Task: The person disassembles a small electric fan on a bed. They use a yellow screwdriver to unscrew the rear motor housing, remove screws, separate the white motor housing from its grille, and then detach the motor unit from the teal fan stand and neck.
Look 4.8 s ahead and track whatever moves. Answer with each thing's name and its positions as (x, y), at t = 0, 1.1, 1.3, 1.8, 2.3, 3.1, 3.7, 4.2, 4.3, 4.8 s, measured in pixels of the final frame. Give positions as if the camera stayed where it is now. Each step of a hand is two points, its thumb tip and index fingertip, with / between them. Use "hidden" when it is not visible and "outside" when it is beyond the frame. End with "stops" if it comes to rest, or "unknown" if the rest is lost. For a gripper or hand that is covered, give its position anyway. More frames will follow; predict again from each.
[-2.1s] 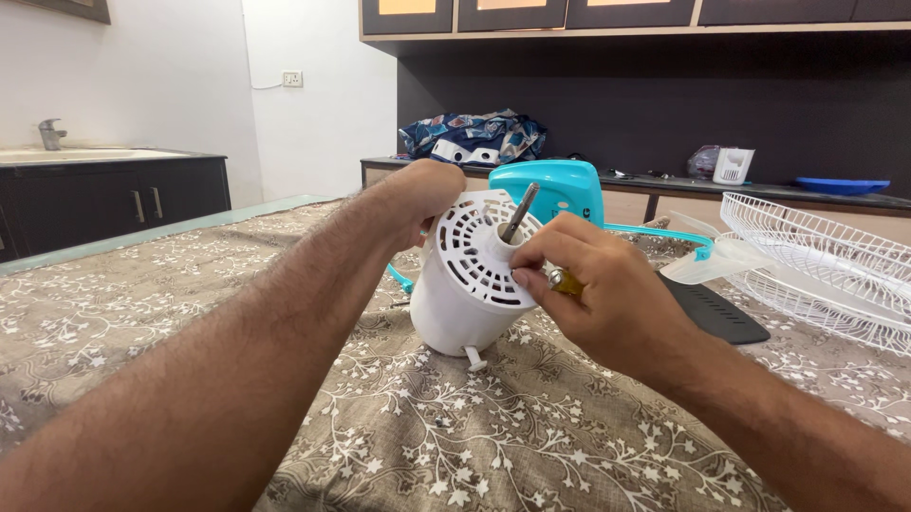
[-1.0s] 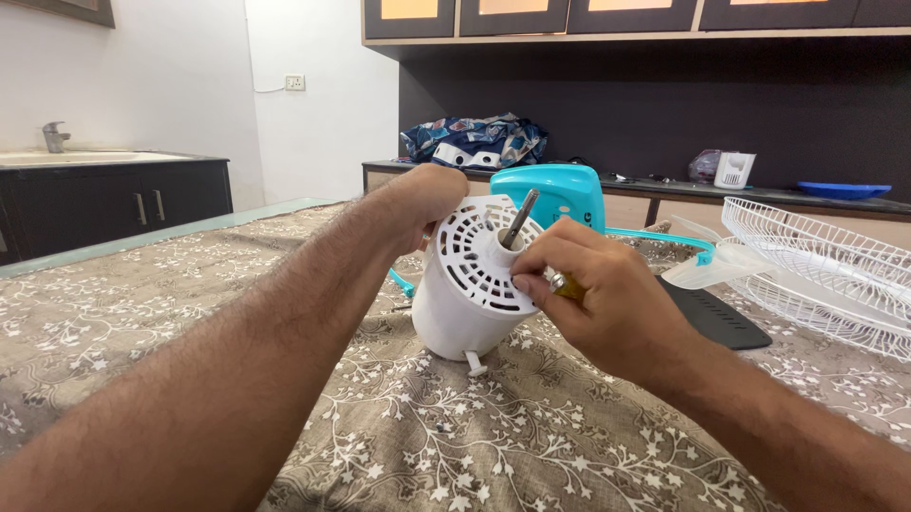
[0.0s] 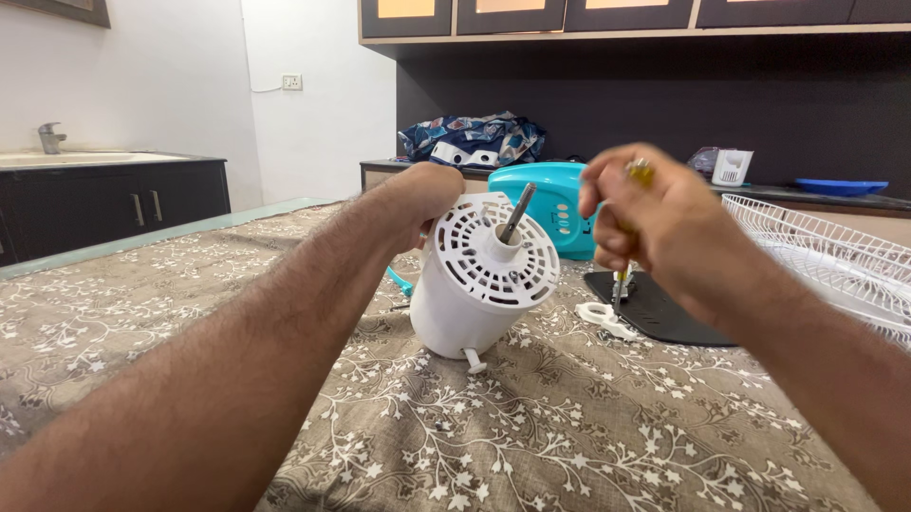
yellow screwdriver: (628, 235) (564, 195) (564, 195) (566, 196) (562, 200) (551, 228) (539, 211) (527, 184) (536, 185) (553, 213)
left hand: (450, 186)/(463, 212) (454, 186)/(467, 208) (453, 186)/(466, 208) (452, 187)/(465, 210) (453, 187)/(466, 209) (452, 188)/(466, 209) (442, 189)/(456, 208) (434, 189)/(447, 202) stops
right hand: (609, 172)/(589, 194) (579, 143)/(563, 125) (579, 148)/(565, 129) (576, 155)/(570, 137) (562, 172)/(559, 141) (564, 223)/(600, 210) (532, 201)/(574, 193) (511, 166)/(563, 160) (521, 164)/(574, 168) (546, 192)/(594, 199)

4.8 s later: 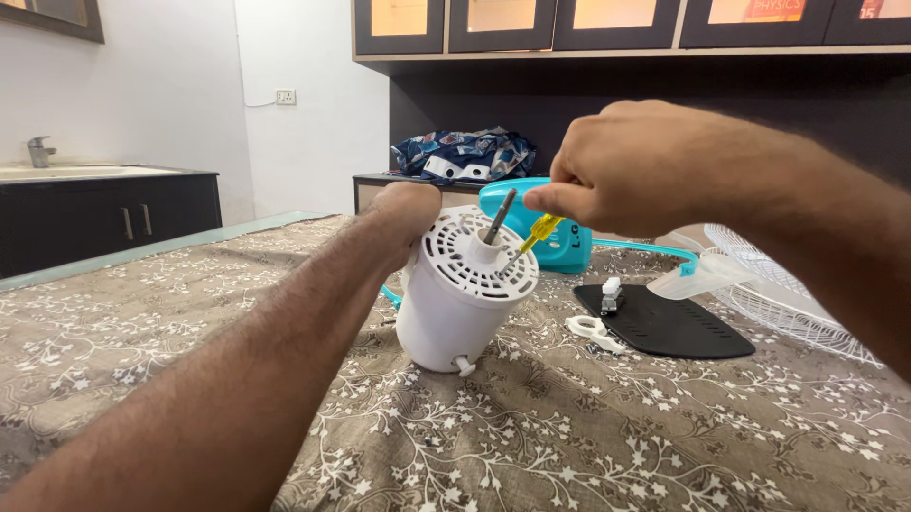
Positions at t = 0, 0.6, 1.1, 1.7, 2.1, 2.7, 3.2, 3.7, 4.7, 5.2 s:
yellow screwdriver: (545, 225) (552, 219) (544, 213) (544, 209) (540, 209) (538, 207) (537, 204) (528, 205) (536, 207) (523, 204)
left hand: (428, 200)/(440, 213) (435, 200)/(443, 213) (436, 197)/(440, 211) (430, 197)/(440, 209) (429, 197)/(439, 209) (430, 198)/(439, 208) (426, 200)/(434, 213) (426, 201)/(432, 213) (423, 201)/(428, 215) (416, 200)/(421, 212)
right hand: (538, 204)/(585, 210) (535, 200)/(590, 220) (522, 200)/(572, 205) (521, 209)/(552, 197) (521, 194)/(550, 195) (522, 210)/(542, 194) (532, 211)/(554, 190) (519, 195)/(554, 189) (515, 188)/(560, 194) (519, 191)/(564, 188)

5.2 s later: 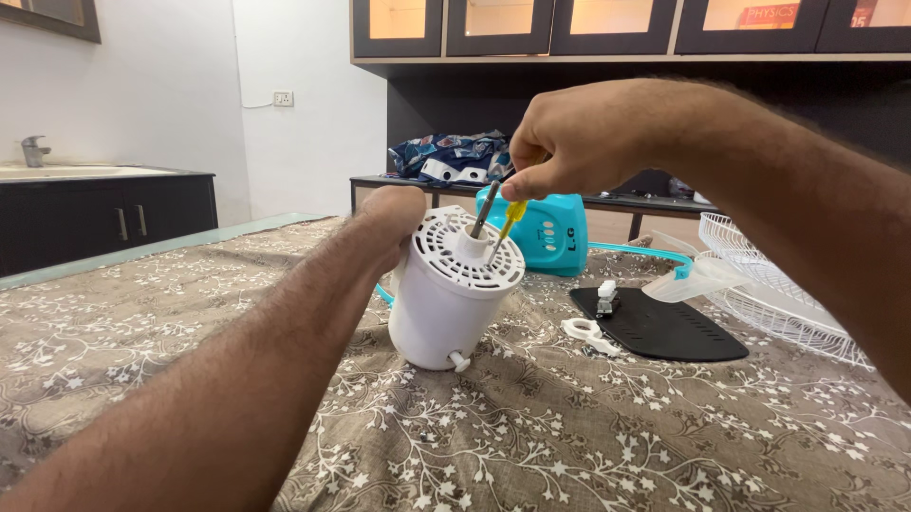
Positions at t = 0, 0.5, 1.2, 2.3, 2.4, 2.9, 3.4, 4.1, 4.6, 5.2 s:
white fan motor housing: (451, 289) (451, 289) (456, 292) (458, 293) (457, 290) (454, 290) (443, 286) (454, 290) (459, 293) (466, 303)
yellow screwdriver: (517, 209) (514, 207) (528, 214) (527, 224) (531, 225) (526, 225) (536, 230) (562, 319) (561, 324) (567, 315)
left hand: (412, 205)/(417, 216) (412, 203)/(418, 214) (422, 205)/(427, 216) (431, 201)/(436, 211) (430, 201)/(432, 212) (422, 205)/(428, 214) (400, 210)/(414, 217) (418, 213)/(434, 227) (437, 203)/(445, 223) (468, 203)/(471, 228)
right hand: (513, 196)/(557, 194) (507, 209)/(538, 191) (516, 214)/(549, 203) (518, 224)/(548, 219) (522, 220)/(558, 221) (527, 233)/(541, 217) (529, 219)/(554, 238) (570, 332)/(565, 326) (580, 336)/(571, 330) (577, 331)/(582, 326)

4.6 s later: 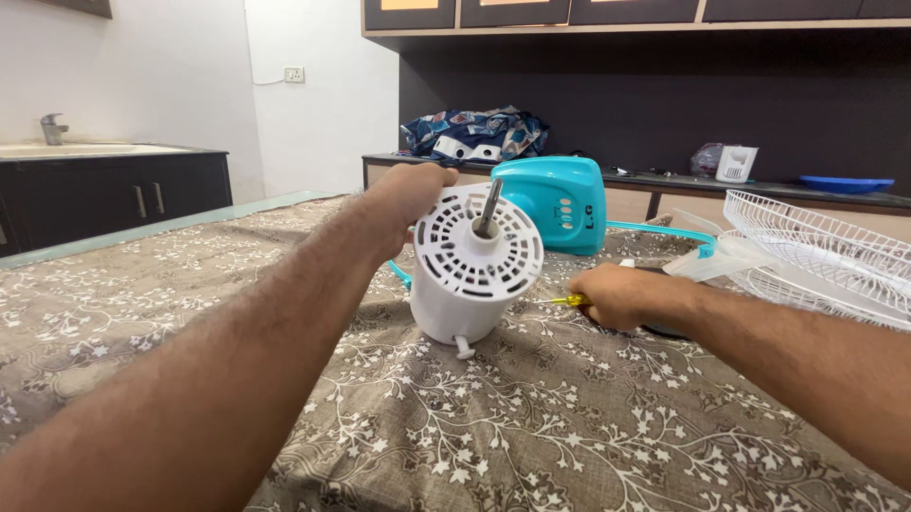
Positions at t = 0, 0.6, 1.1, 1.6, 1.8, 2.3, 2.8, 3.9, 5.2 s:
white fan motor housing: (471, 266) (479, 275) (481, 268) (478, 280) (477, 279) (481, 267) (487, 275) (487, 276) (498, 271)
yellow screwdriver: (574, 300) (580, 290) (638, 88) (536, 261) (534, 279) (573, 261) (524, 273) (514, 283) (584, 242)
small metal screw: hidden hidden (587, 146) (514, 248) hidden hidden hidden hidden (506, 268)
left hand: (450, 173)/(457, 195) (482, 172)/(484, 199) (479, 167)/(466, 186) (486, 169)/(461, 185) (491, 172)/(463, 187) (467, 160)/(452, 186) (461, 168)/(459, 201) stops
right hand: (594, 311)/(584, 305) (591, 306)/(596, 302) (607, 148)/(598, 135) (543, 278)/(530, 253) (529, 298)/(532, 264) (557, 272)/(556, 256) (514, 284)/(520, 266) (512, 290)/(519, 270) (593, 273)/(602, 259)

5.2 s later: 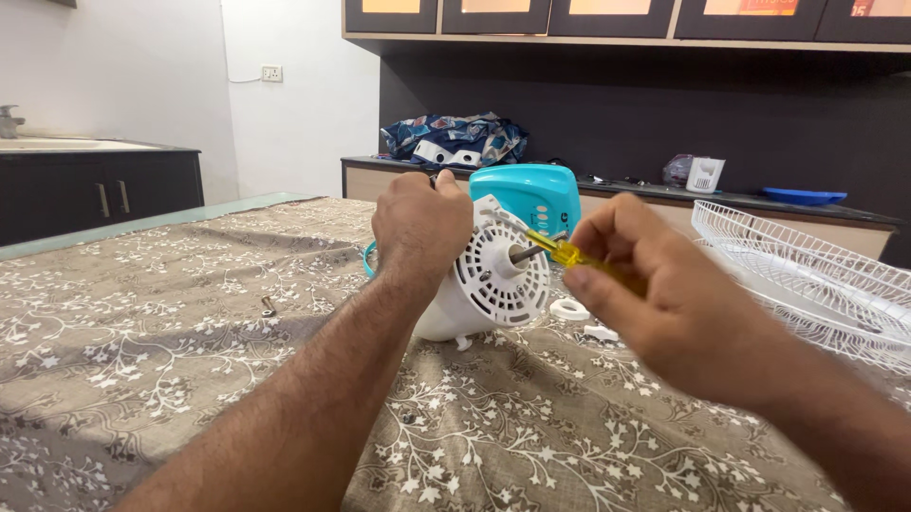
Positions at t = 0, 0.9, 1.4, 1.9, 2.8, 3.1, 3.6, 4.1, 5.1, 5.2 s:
yellow screwdriver: (562, 252) (555, 249) (548, 251) (553, 246) (580, 438) (600, 442) (572, 316) (500, 276) (510, 298) (509, 297)
left hand: (449, 179)/(445, 209) (454, 177)/(445, 207) (453, 178)/(448, 211) (455, 177)/(449, 210) (457, 173)/(450, 204) (457, 173)/(450, 204) (459, 173)/(448, 201) (462, 173)/(447, 201) (478, 176)/(465, 206) (475, 177)/(468, 209)
right hand: (570, 283)/(579, 269) (571, 272)/(571, 246) (549, 268)/(551, 247) (556, 260)/(557, 236) (585, 467)/(590, 457) (623, 471)/(642, 475) (575, 355)/(576, 347) (528, 293)/(522, 277) (521, 311)/(517, 272) (518, 310)/(514, 276)

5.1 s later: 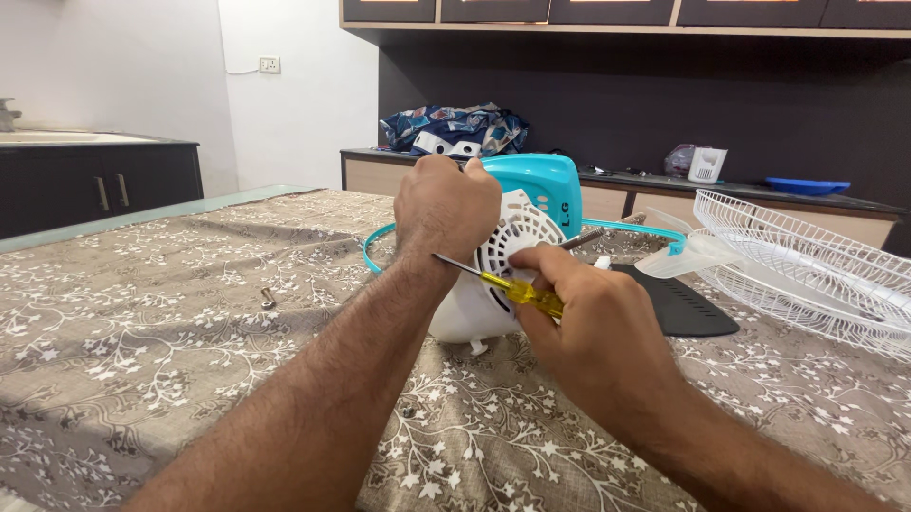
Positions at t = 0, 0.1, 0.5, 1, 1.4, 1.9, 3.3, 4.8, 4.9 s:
yellow screwdriver: (512, 289) (511, 288) (505, 285) (506, 285) (520, 278) (531, 273) (521, 273) (523, 282) (523, 283)
right hand: (523, 302)/(520, 263) (521, 302)/(516, 267) (513, 299)/(517, 272) (510, 306)/(520, 273) (516, 293)/(523, 262) (517, 286)/(520, 274) (525, 293)/(523, 259) (528, 300)/(528, 284) (529, 300)/(529, 283)

